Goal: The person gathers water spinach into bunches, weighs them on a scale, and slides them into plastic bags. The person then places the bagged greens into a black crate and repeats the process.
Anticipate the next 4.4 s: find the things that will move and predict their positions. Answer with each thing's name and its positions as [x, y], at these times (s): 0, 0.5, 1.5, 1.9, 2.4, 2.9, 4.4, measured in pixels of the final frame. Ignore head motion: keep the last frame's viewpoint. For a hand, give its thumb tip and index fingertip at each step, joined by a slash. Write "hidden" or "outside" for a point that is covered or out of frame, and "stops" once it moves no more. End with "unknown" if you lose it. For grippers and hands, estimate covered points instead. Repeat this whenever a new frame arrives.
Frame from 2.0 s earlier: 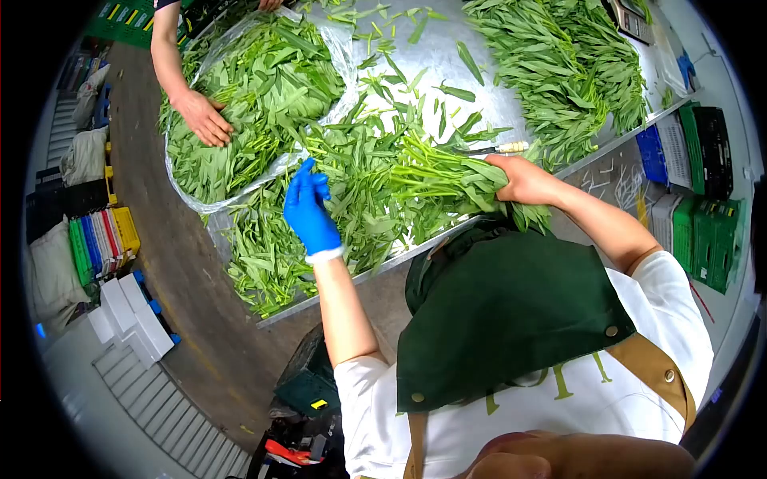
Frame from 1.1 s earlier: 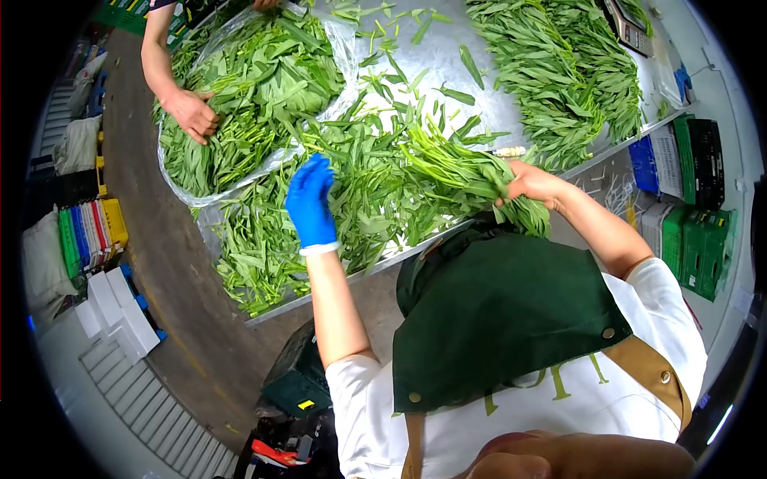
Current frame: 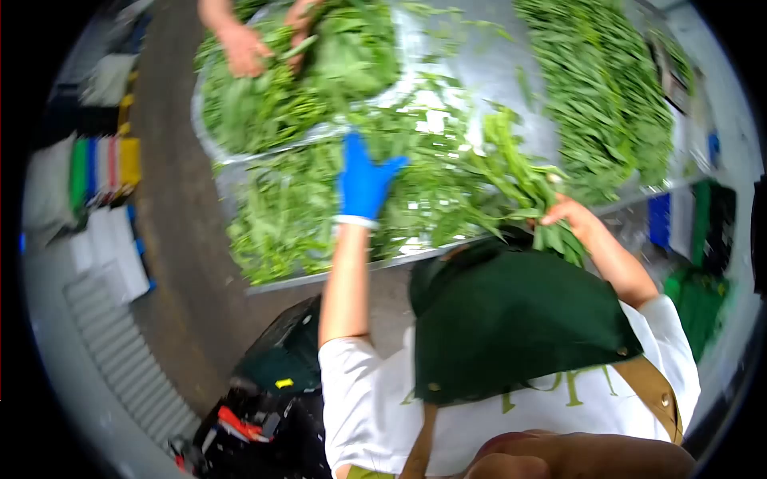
bunch of water spinach: [523, 182] [447, 190] [449, 119] [426, 161] [461, 169] [520, 147] [582, 81]
left hand: [400, 159]/[352, 128] [443, 154]/[441, 154] [398, 173]/[401, 166] [403, 162]/[428, 150] [427, 168]/[448, 158] [469, 106]/[468, 89] [451, 132]/[473, 130]
right hand: [547, 223]/[524, 201] [479, 228]/[465, 174] [486, 148]/[485, 157] [501, 181]/[496, 169] [528, 188]/[521, 162] [568, 160]/[570, 144] [571, 140]/[570, 140]

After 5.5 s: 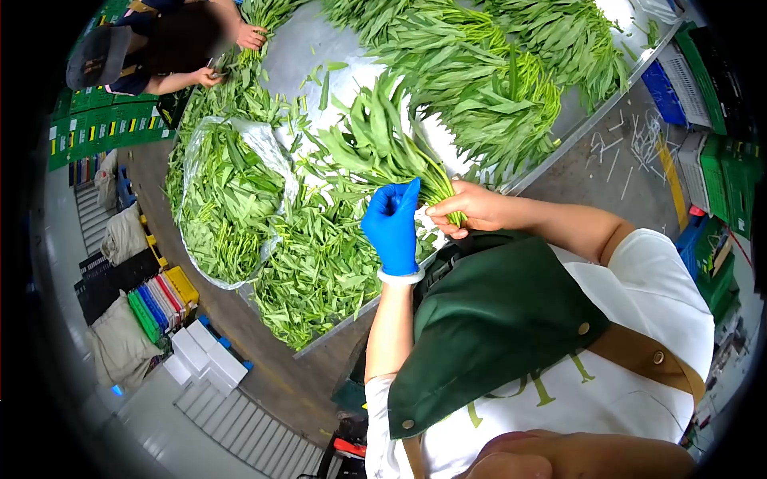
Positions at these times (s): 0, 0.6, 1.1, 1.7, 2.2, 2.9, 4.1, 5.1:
bunch of water spinach: [393, 150] [406, 160] [412, 147] [394, 171] [385, 127] [387, 187] [387, 191] [364, 211]
left hand: [413, 186]/[408, 191] [438, 184]/[440, 188] [443, 186]/[447, 186] [420, 205]/[414, 195] [322, 252]/[334, 235] [414, 219]/[418, 205] [402, 218]/[411, 215] [372, 227]/[384, 217]
right hand: [430, 212]/[446, 219] [447, 194]/[443, 189] [445, 171]/[447, 178] [427, 195]/[427, 189] [414, 169]/[413, 154] [417, 214]/[419, 210] [413, 223]/[414, 221] [395, 220]/[401, 218]

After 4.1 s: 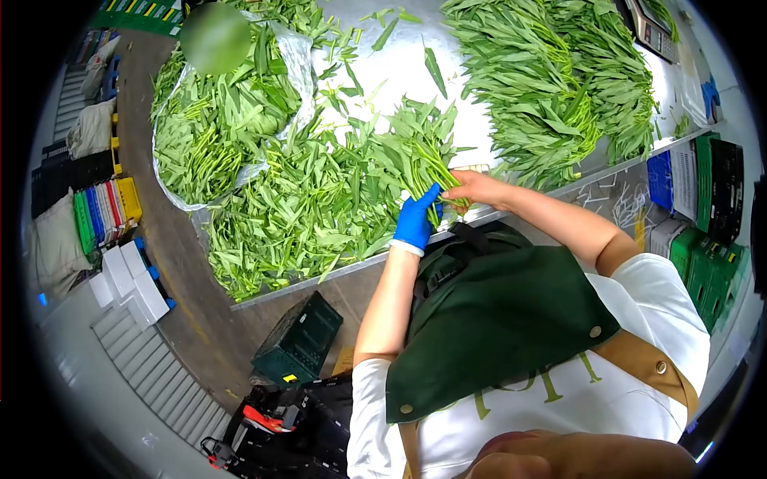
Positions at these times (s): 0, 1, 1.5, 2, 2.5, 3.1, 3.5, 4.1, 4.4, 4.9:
bunch of water spinach: [422, 153] [393, 165] [351, 181] [398, 174] [407, 173] [397, 173] [424, 168] [439, 129] [502, 114] [581, 111]
left hand: [430, 186]/[436, 187] [403, 183]/[417, 177] [347, 202]/[349, 185] [421, 200]/[429, 193] [423, 198]/[428, 188] [396, 198]/[400, 188] [438, 194]/[447, 189] [458, 186]/[460, 171] [518, 205]/[503, 164] [443, 192]/[437, 177]
right hand: [444, 195]/[443, 193] [435, 183]/[438, 184] [446, 151]/[444, 152] [435, 207]/[439, 208] [436, 202]/[436, 198] [464, 144]/[463, 140] [444, 214]/[456, 222] [457, 201]/[467, 159] [530, 153]/[533, 126] [593, 147]/[587, 117]

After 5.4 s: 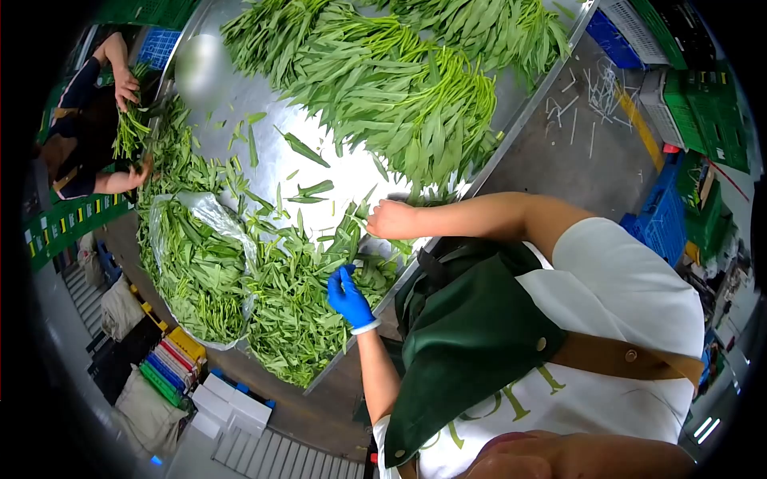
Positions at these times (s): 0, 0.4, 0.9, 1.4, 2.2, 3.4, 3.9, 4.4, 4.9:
small knife with a pale handle: [369, 228] [368, 220] [367, 209] [279, 290] [252, 351] [344, 297] [374, 257] stops
pile of leaf and stem trimmings: [300, 299] [300, 299] [307, 314] [311, 309] [278, 336] hidden hidden hidden hidden
left hand: [342, 271]/[348, 270] [416, 247]/[411, 222] [310, 286]/[294, 278] [339, 318]/[322, 307] [293, 374]/[286, 367] [244, 376]/[245, 374] [355, 302]/[330, 286] [575, 225]/[570, 207] [601, 75]/[594, 67]
right hand: [385, 227]/[383, 225] [450, 188]/[446, 182] [380, 228]/[366, 219] [287, 305]/[268, 299] [263, 363]/[250, 358] [342, 309]/[337, 305] [437, 281]/[429, 275] [606, 212]/[608, 197] [584, 11]/outside

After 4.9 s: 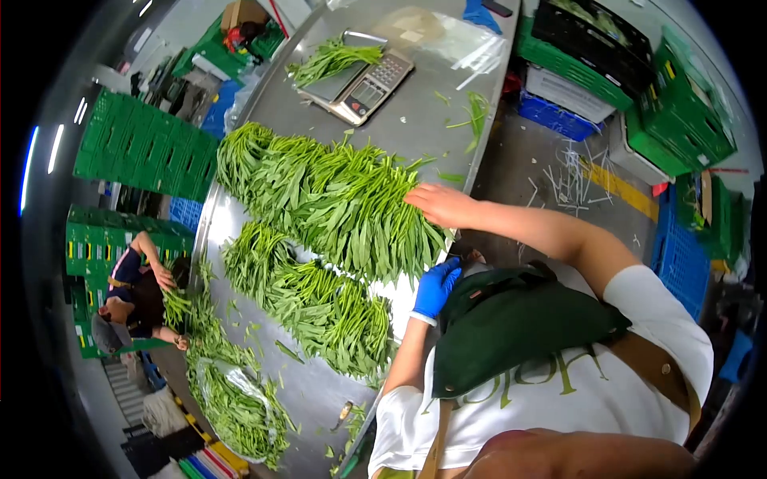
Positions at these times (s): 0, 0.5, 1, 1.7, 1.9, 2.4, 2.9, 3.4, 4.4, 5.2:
large bunch of trimmed water spinach: [378, 204] [354, 218] [335, 212] [350, 205] [336, 209] [344, 214] [254, 114] [327, 64] [326, 71] [326, 71]
clear plastic bag: hidden hidden hidden hidden hidden hidden hidden [429, 23] [452, 55] hidden
left hand: [458, 272]/[456, 262] [440, 236]/[433, 232] [404, 189]/[400, 188] [388, 202]/[384, 199] [367, 190]/[357, 194] [368, 190]/[363, 186] [356, 188]/[347, 190] [368, 177]/[361, 175] [428, 118]/[425, 119] [426, 184]/[426, 178]
right hand: [426, 213]/[409, 199] [383, 197]/[355, 190] [354, 188]/[334, 186] [371, 183]/[338, 187] [350, 179]/[330, 177] [363, 180]/[337, 172] [305, 78]/[287, 55] [347, 60]/[340, 43] [429, 39]/[422, 36] [400, 165]/[397, 166]

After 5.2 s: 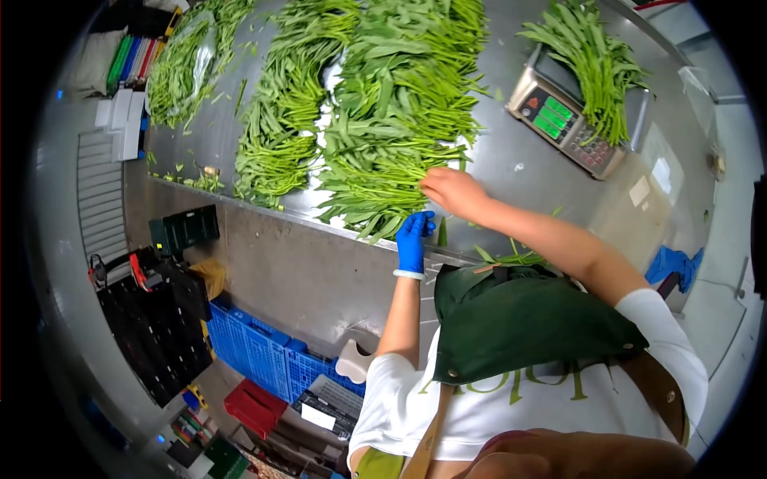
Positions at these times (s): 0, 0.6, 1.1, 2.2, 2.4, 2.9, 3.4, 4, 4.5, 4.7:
large bunch of trimmed water spinach: [590, 69] [590, 69] [590, 69] [598, 59] [641, 78] [650, 213] [649, 219] [641, 254] [639, 256] [652, 247]
a few water spinach stalks: [395, 182] [383, 172] [620, 50] hidden hidden hidden hidden hidden hidden hidden
translucent beige wrapping sheet: [629, 204] [629, 204] [629, 204] [629, 204] [629, 204] [629, 204] [624, 246] [622, 248] [619, 244] [644, 230]
left hand: [421, 216]/[431, 214] [391, 202]/[397, 193] [419, 182]/[424, 174] [589, 49]/[587, 55] [634, 75]/[627, 73] [638, 223]/[634, 211] [608, 216]/[606, 208] [621, 237]/[626, 227] [609, 256]/[627, 241] [600, 252]/[611, 248]
right hand: [428, 193]/[428, 189] [393, 178]/[400, 185] [617, 60]/[603, 71] [601, 70]/[609, 77] [639, 101]/[648, 97] [638, 238]/[642, 236] [653, 277]/[657, 269] [623, 254]/[624, 254] [619, 263]/[626, 228] [650, 260]/[661, 233]

